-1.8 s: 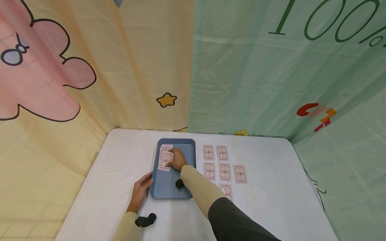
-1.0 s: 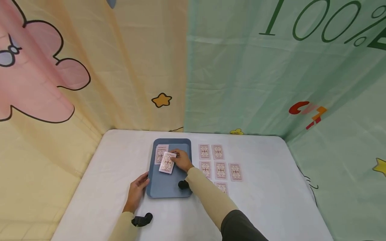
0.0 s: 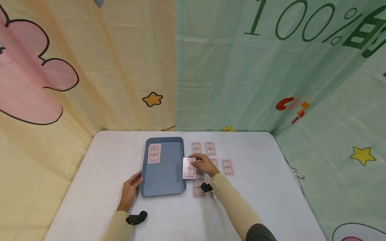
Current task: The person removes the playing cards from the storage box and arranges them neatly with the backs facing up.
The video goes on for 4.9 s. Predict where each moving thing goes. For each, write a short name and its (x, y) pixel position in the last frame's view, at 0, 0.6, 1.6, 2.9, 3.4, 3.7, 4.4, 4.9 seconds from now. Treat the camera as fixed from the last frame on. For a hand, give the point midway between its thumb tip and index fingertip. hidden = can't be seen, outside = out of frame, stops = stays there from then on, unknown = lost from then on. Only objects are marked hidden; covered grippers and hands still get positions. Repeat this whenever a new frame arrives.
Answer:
red-backed playing card: (189, 168) (210, 173) (231, 188) hidden hidden hidden (231, 188) (231, 188)
right hand: (188, 161) (210, 166) (230, 181) (210, 169) (189, 155) (180, 151) (162, 152) (154, 151)

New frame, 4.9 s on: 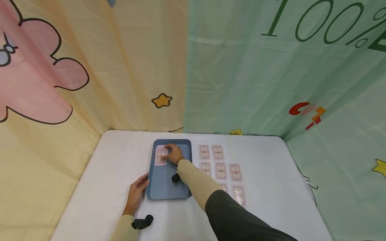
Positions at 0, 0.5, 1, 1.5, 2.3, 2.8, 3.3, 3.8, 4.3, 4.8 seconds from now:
red-backed playing card: (161, 157) (161, 156) (161, 158) (162, 159) (178, 162) (197, 158) (217, 153) (232, 152) stops
right hand: (161, 153) (160, 154) (161, 155) (162, 155) (176, 154) (194, 150) (216, 145) (232, 145) (234, 146) (237, 147)

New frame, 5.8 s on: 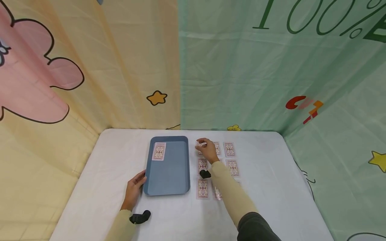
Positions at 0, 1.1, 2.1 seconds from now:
right hand: (195, 144) (161, 148) (159, 151)

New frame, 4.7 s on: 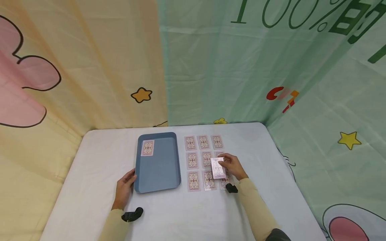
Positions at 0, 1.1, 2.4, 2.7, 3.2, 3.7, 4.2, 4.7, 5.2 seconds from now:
red-backed playing card: (218, 168) (243, 179) stops
red-backed playing card: (147, 148) (147, 148) (147, 148) (147, 148) (147, 148) (147, 148) (147, 148) (147, 155) (147, 156)
right hand: (218, 160) (241, 172) (193, 150) (177, 146) (163, 142) (151, 144) (148, 146) (147, 149) (146, 152)

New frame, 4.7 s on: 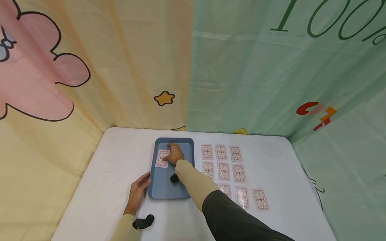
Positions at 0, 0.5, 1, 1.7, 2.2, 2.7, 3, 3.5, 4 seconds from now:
red-backed playing card: (163, 159) (163, 160) (171, 163) (189, 165) (214, 161) (236, 164) (247, 169) (256, 172) (256, 174)
right hand: (163, 152) (162, 155) (171, 156) (188, 157) (213, 153) (236, 156) (248, 161) (256, 165) (257, 168)

